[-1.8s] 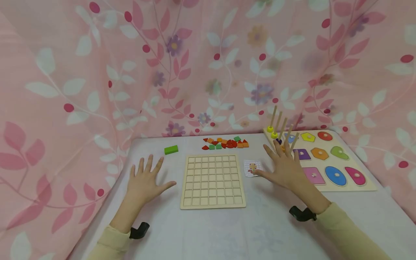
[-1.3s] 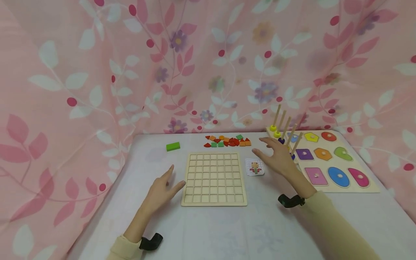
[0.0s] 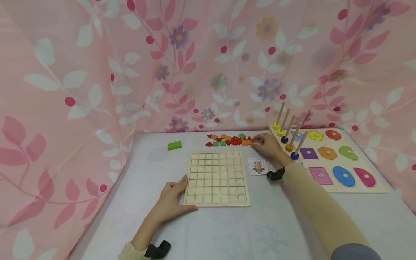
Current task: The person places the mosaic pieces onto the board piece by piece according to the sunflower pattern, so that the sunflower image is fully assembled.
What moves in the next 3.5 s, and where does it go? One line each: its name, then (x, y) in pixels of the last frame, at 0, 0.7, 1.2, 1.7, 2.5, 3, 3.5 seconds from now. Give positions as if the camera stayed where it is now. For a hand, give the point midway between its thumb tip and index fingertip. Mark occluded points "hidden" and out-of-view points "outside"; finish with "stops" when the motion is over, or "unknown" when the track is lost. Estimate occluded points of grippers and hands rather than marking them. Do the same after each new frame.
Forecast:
orange square mosaic piece: (250, 142) (250, 143) (250, 142) (238, 144) (216, 160) stops
right hand: (251, 143) (251, 143) (252, 143) (238, 146) (215, 160) stops

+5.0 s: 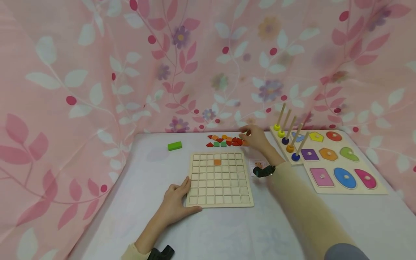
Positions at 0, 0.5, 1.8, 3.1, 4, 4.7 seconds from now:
red triangle mosaic piece: (250, 139) (250, 139) (250, 140) (210, 157) (210, 163) (210, 163)
right hand: (238, 133) (249, 138) (249, 139) (208, 158) (209, 163) (209, 163)

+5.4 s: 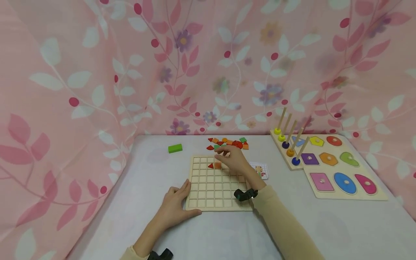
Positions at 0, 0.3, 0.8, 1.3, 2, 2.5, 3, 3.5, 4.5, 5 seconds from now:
red triangle mosaic piece: (210, 139) (210, 139) (210, 139) (211, 138) (212, 141) (222, 160) (224, 165) stops
right hand: (213, 154) (211, 146) (207, 139) (208, 140) (209, 143) (220, 161) (223, 164) (224, 166) (223, 166) (227, 155)

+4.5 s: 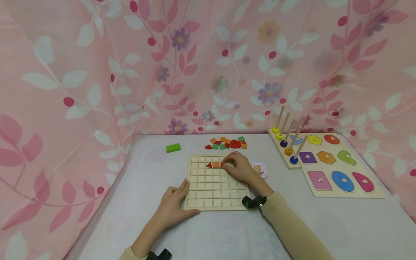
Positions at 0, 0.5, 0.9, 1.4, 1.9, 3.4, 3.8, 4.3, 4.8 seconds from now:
orange round mosaic piece: (223, 139) (223, 139) (223, 139) (223, 139) (223, 139) (220, 150) (218, 162) (217, 169) (217, 170)
right hand: (221, 165) (226, 154) (240, 143) (240, 139) (225, 139) (219, 151) (216, 163) (214, 170) (214, 171)

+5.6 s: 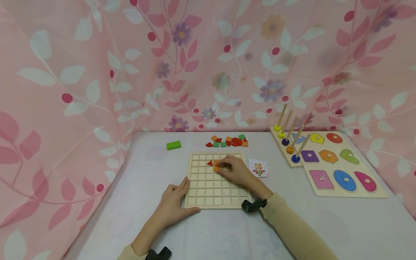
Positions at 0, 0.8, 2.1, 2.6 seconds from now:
right hand: (214, 169) (245, 145) (247, 144) (243, 143)

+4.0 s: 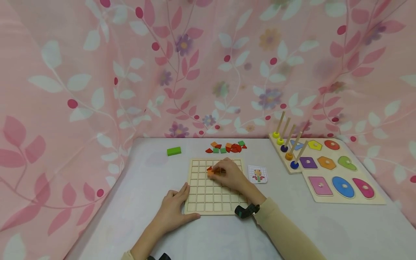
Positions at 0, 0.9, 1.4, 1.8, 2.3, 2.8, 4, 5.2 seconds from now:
orange square mosaic piece: (228, 145) (228, 145) (228, 145) (228, 145) (228, 145) (228, 145) (228, 144) (224, 175)
right hand: (209, 175) (208, 177) (211, 171) (214, 164) (228, 145) (227, 143) (226, 144) (224, 178)

